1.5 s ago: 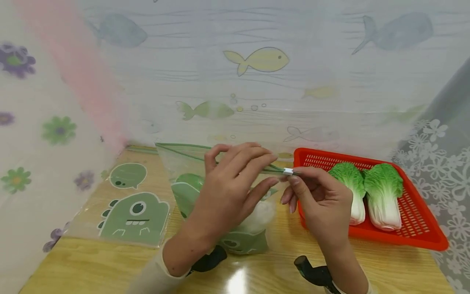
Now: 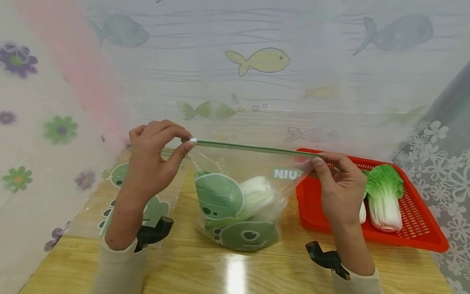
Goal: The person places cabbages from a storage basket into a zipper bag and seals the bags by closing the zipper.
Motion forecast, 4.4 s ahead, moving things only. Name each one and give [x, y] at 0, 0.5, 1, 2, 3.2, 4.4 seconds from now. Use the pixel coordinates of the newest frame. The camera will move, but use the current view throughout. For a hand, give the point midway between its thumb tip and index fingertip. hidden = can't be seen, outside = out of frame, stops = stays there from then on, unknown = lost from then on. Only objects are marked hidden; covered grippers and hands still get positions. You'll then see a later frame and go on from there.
clear dinosaur zipper bag packed with cabbages: [242, 198] [244, 195] [247, 196] [237, 205] [239, 209] [239, 209]
green and white napa cabbage: [360, 203] [360, 203] [360, 203] [360, 203] [346, 192] [348, 193]
left hand: [192, 144] [221, 172] [227, 184] [216, 178] [150, 155] [157, 161]
right hand: [311, 159] [313, 156] [287, 159] [265, 181] [344, 182] [351, 198]

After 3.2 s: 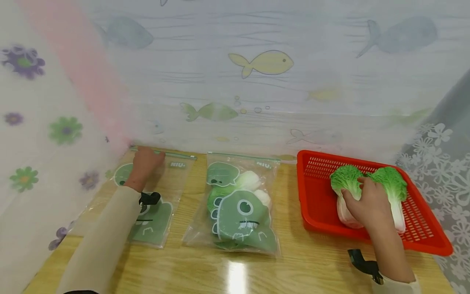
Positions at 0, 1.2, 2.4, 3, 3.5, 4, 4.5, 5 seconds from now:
clear zipper bag with green dinosaur print: [140, 198] [139, 201] [172, 212] [212, 225] [224, 221] [224, 216] [213, 226] [218, 227]
green and white napa cabbage: [348, 194] [350, 195] [355, 164] [314, 166] [292, 162] [285, 165] [276, 176] [280, 170]
left hand: [154, 156] [161, 162] [188, 163] [229, 174] [240, 174] [235, 159] [221, 151] [227, 164]
right hand: [346, 184] [354, 200] [345, 175] [287, 179] [272, 177] [265, 179] [260, 190] [260, 184]

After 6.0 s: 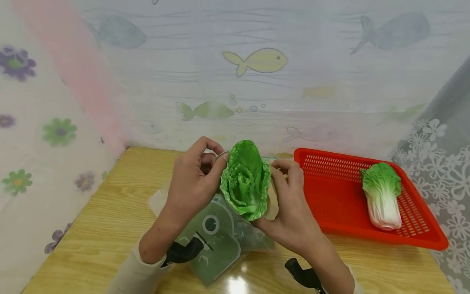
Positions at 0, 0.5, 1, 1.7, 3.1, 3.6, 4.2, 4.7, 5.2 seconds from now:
clear zipper bag with green dinosaur print: [211, 222] [202, 220] [215, 235] [203, 218] [201, 205] [206, 221] [207, 217] [208, 218] [208, 212]
green and white napa cabbage: [245, 183] [241, 195] [244, 205] [245, 203] [246, 192] [255, 182] [249, 195] [246, 202] [243, 197]
left hand: [224, 158] [233, 167] [237, 171] [248, 176] [239, 164] [234, 155] [229, 160] [240, 172] [230, 160]
right hand: [248, 193] [244, 189] [244, 199] [243, 196] [239, 183] [263, 169] [243, 189] [237, 194] [249, 187]

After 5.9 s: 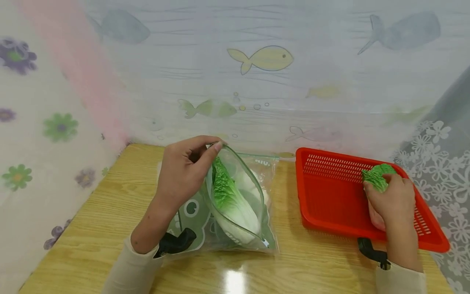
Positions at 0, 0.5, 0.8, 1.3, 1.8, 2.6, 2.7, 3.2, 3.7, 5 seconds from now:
clear zipper bag with green dinosaur print: [206, 208] [203, 211] [204, 210] [205, 211] [204, 212] [211, 213] [210, 213] [195, 200] [194, 197] [219, 211]
green and white napa cabbage: [234, 203] [231, 204] [233, 203] [235, 204] [232, 203] [236, 220] [236, 220] [222, 212] [218, 209] [228, 198]
green and white napa cabbage: [380, 193] [383, 189] [385, 187] [357, 155] [278, 172] [248, 179] [249, 181] [246, 178] [245, 175] [235, 148]
left hand: [221, 146] [218, 145] [219, 146] [220, 147] [223, 148] [222, 155] [221, 156] [220, 144] [214, 140] [194, 136]

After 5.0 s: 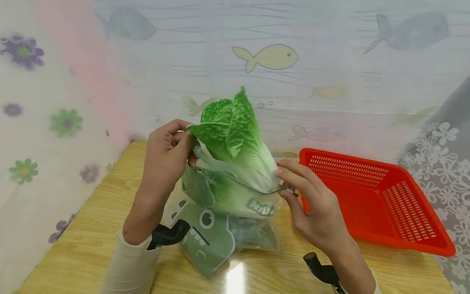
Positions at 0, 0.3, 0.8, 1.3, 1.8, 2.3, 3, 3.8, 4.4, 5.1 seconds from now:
clear zipper bag with green dinosaur print: [222, 211] [219, 206] [220, 211] [219, 215] [225, 226] [205, 208] [194, 200] [201, 202] [207, 203] [206, 205]
green and white napa cabbage: [231, 198] [230, 196] [230, 198] [230, 202] [236, 217] [225, 209] [228, 211] [223, 214] [223, 213] [219, 218]
green and white napa cabbage: [240, 147] [230, 147] [232, 149] [230, 151] [234, 157] [243, 157] [267, 171] [285, 185] [272, 181] [251, 192]
left hand: [197, 134] [196, 132] [197, 134] [197, 134] [202, 138] [213, 140] [235, 153] [234, 154] [229, 160] [227, 157]
right hand: [273, 181] [270, 183] [272, 189] [270, 194] [281, 196] [266, 182] [262, 184] [272, 186] [260, 188] [248, 190]

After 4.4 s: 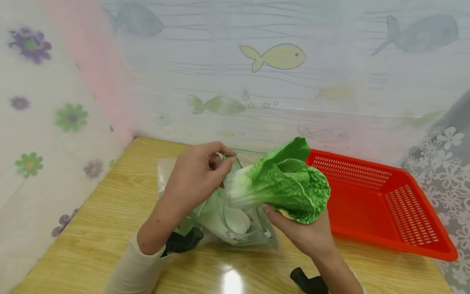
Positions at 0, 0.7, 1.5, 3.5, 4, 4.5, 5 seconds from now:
clear zipper bag with green dinosaur print: [209, 206] [208, 208] [205, 200] [255, 204] [247, 201] [226, 227] [226, 227]
green and white napa cabbage: [226, 217] [223, 222] [219, 217] [251, 227] [242, 220] hidden hidden
green and white napa cabbage: [281, 184] [258, 194] [246, 201] [264, 215] [254, 205] [242, 234] [240, 234]
left hand: [234, 160] [232, 156] [231, 155] [194, 143] [193, 125] [262, 181] [257, 183]
right hand: [267, 191] [254, 193] [248, 201] unknown

